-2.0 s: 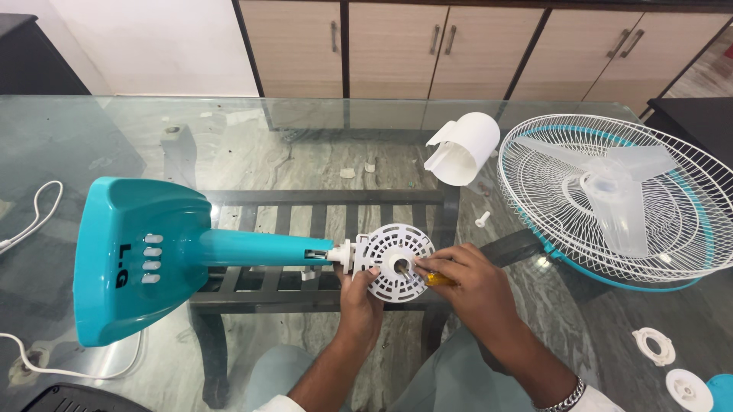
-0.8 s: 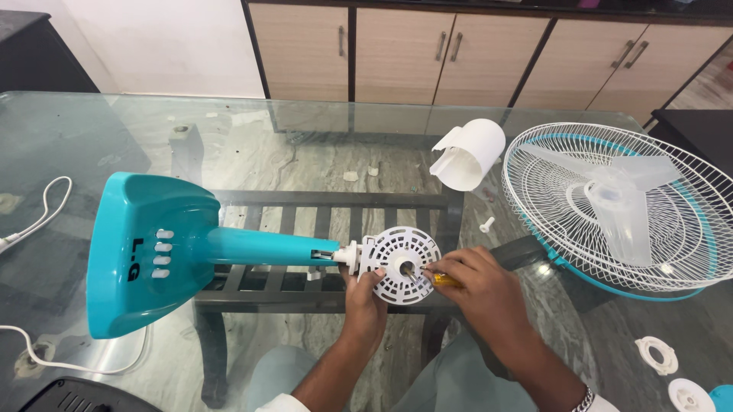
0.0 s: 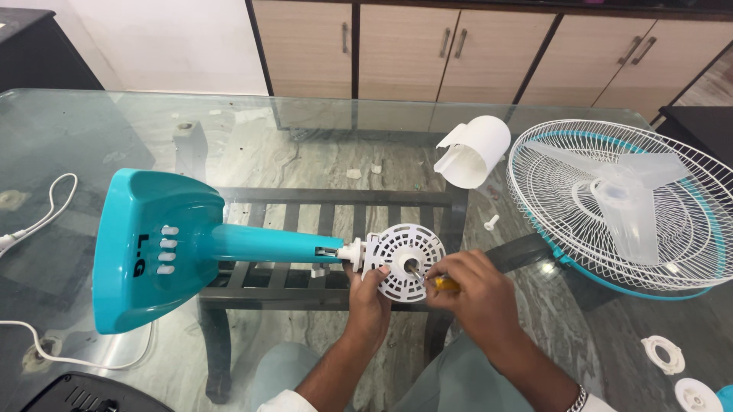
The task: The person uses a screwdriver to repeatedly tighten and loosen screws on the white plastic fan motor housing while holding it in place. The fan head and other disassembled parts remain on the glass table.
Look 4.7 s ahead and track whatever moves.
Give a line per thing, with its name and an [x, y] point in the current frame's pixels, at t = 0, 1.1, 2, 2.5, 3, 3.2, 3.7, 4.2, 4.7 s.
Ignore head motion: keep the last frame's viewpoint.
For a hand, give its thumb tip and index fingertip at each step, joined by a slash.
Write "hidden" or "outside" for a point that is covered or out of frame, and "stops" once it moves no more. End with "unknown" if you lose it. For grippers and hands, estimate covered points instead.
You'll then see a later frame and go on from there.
yellow-handled screwdriver: [441, 283] [445, 271] [440, 273] [444, 271] [447, 269] [447, 270] [444, 273] [447, 273] [512, 272]
right hand: [427, 289]/[434, 274] [433, 276]/[442, 264] [426, 279]/[427, 264] [429, 278]/[429, 262] [431, 278]/[433, 259] [430, 278]/[434, 262] [430, 278]/[431, 263] [434, 281]/[433, 263] [532, 268]/[514, 248]

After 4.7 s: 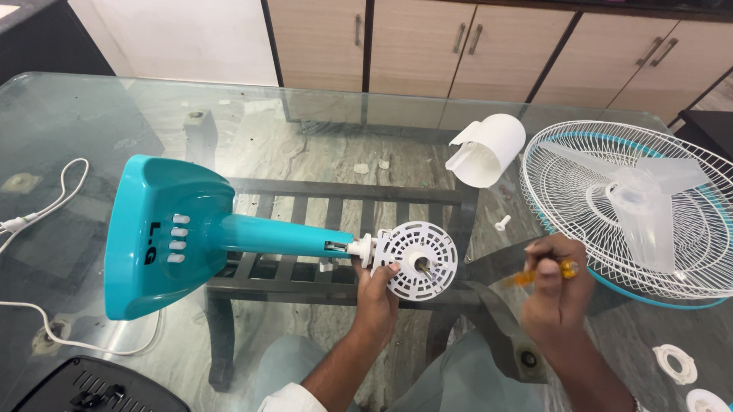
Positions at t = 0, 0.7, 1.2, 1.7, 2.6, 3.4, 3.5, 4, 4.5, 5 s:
yellow-handled screwdriver: [529, 276] [480, 300] [486, 285] [481, 282] [478, 283] [472, 284] [475, 279] [460, 281] [506, 262] [481, 267]
right hand: [551, 273]/[532, 252] [462, 295]/[480, 293] [474, 291]/[488, 276] [481, 298]/[489, 282] [474, 294]/[485, 282] [454, 296]/[461, 273] [460, 288]/[467, 268] [459, 296]/[457, 265] [518, 268]/[517, 255] [462, 273]/[473, 265]

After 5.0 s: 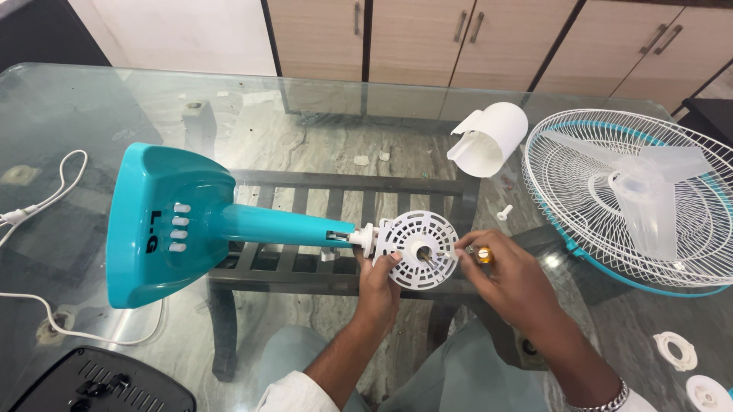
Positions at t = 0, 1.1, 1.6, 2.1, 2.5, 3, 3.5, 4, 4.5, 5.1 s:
yellow-handled screwdriver: [481, 254] [501, 261] [469, 279] [443, 295] [435, 292] [431, 295] [430, 296] [515, 219] [484, 212] [504, 236]
left hand: [396, 257]/[379, 228] [383, 246]/[377, 228] [378, 243]/[371, 226] [378, 243]/[367, 226] [380, 243]/[368, 226] [381, 243]/[366, 228] [371, 243]/[371, 229] stops
right hand: [462, 260]/[473, 252] [469, 266]/[497, 272] [447, 280]/[444, 264] [423, 286]/[425, 278] [431, 286]/[420, 274] [423, 292]/[420, 274] [418, 291]/[418, 276] [477, 217]/[479, 205] [448, 216]/[448, 206] [466, 227]/[467, 221]

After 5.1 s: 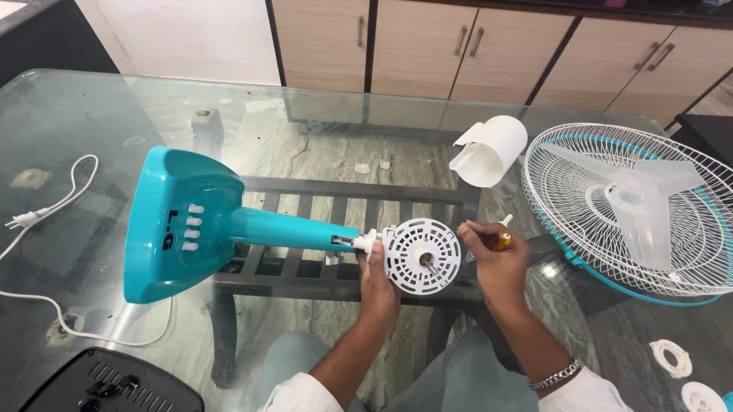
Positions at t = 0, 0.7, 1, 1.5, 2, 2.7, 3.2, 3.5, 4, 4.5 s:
yellow-handled screwdriver: [502, 240] [491, 249] [493, 250] [486, 258] [483, 261] [489, 254] [491, 251] stops
left hand: [374, 246]/[375, 236] [384, 251]/[370, 237] [383, 250]/[370, 240] [378, 251]/[372, 242] [364, 251]/[389, 238] [376, 253]/[380, 239] [380, 253]/[380, 238] [381, 253]/[382, 237] stops
right hand: [465, 231]/[466, 226] [460, 232]/[462, 227] [460, 234]/[463, 232] [459, 239]/[462, 240] [458, 244]/[463, 249] [463, 239]/[468, 243] [464, 237]/[471, 241] stops

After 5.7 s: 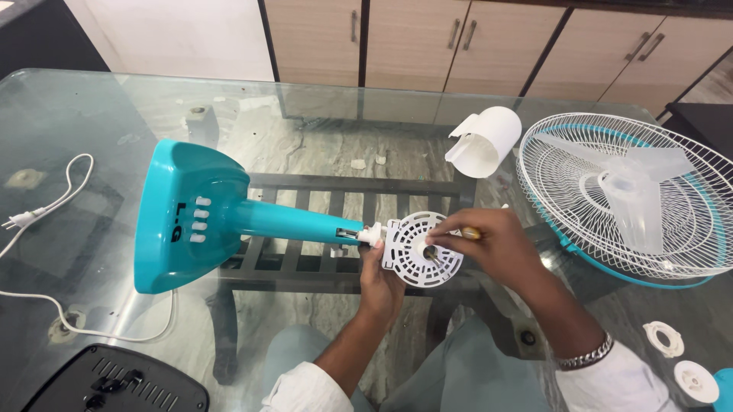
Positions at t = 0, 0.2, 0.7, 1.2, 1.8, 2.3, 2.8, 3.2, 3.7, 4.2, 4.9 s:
yellow-handled screwdriver: [466, 232] [435, 224] [406, 237] [402, 237] [406, 231] [406, 230] [403, 232] [405, 230] [410, 224] [535, 163] [416, 253]
left hand: [377, 244]/[383, 227] [376, 243]/[386, 226] [371, 242]/[395, 224] [370, 242]/[392, 225] [370, 242]/[392, 224] [372, 241]/[394, 225] [371, 241]/[391, 223] [371, 240]/[391, 223] [371, 241]/[392, 223] [396, 248]/[374, 221] [386, 248]/[373, 223]
right hand: [440, 243]/[436, 232] [417, 243]/[416, 229] [405, 251]/[408, 234] [401, 252]/[402, 233] [403, 252]/[402, 236] [409, 251]/[404, 236] [402, 252]/[394, 235] [403, 253]/[402, 234] [407, 246]/[404, 227] [512, 156]/[503, 169] [402, 261]/[406, 245]

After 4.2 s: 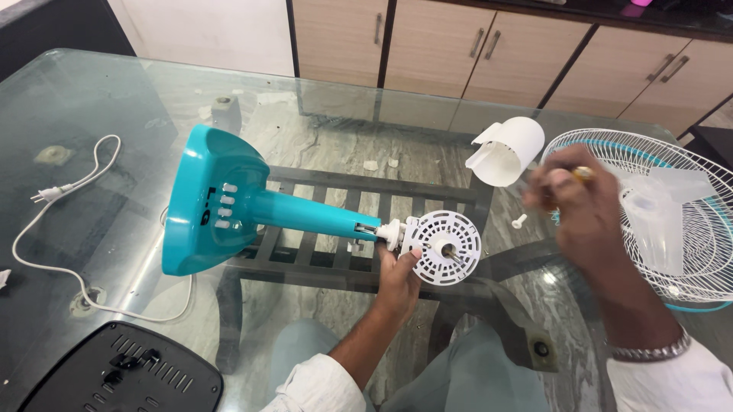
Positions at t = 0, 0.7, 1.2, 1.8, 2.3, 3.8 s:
yellow-handled screwdriver: [573, 177] [441, 257] [456, 253] [461, 241] [459, 239] [457, 236]
left hand: [417, 251]/[395, 223] [407, 250]/[394, 225] [408, 249]/[396, 223] [398, 248]/[395, 225] [391, 243]/[398, 226] [393, 244]/[395, 225]
right hand: [550, 169]/[539, 181] [427, 263]/[432, 248] [429, 267]/[435, 238] [429, 276]/[433, 247] [429, 263]/[434, 248] [427, 259]/[433, 249]

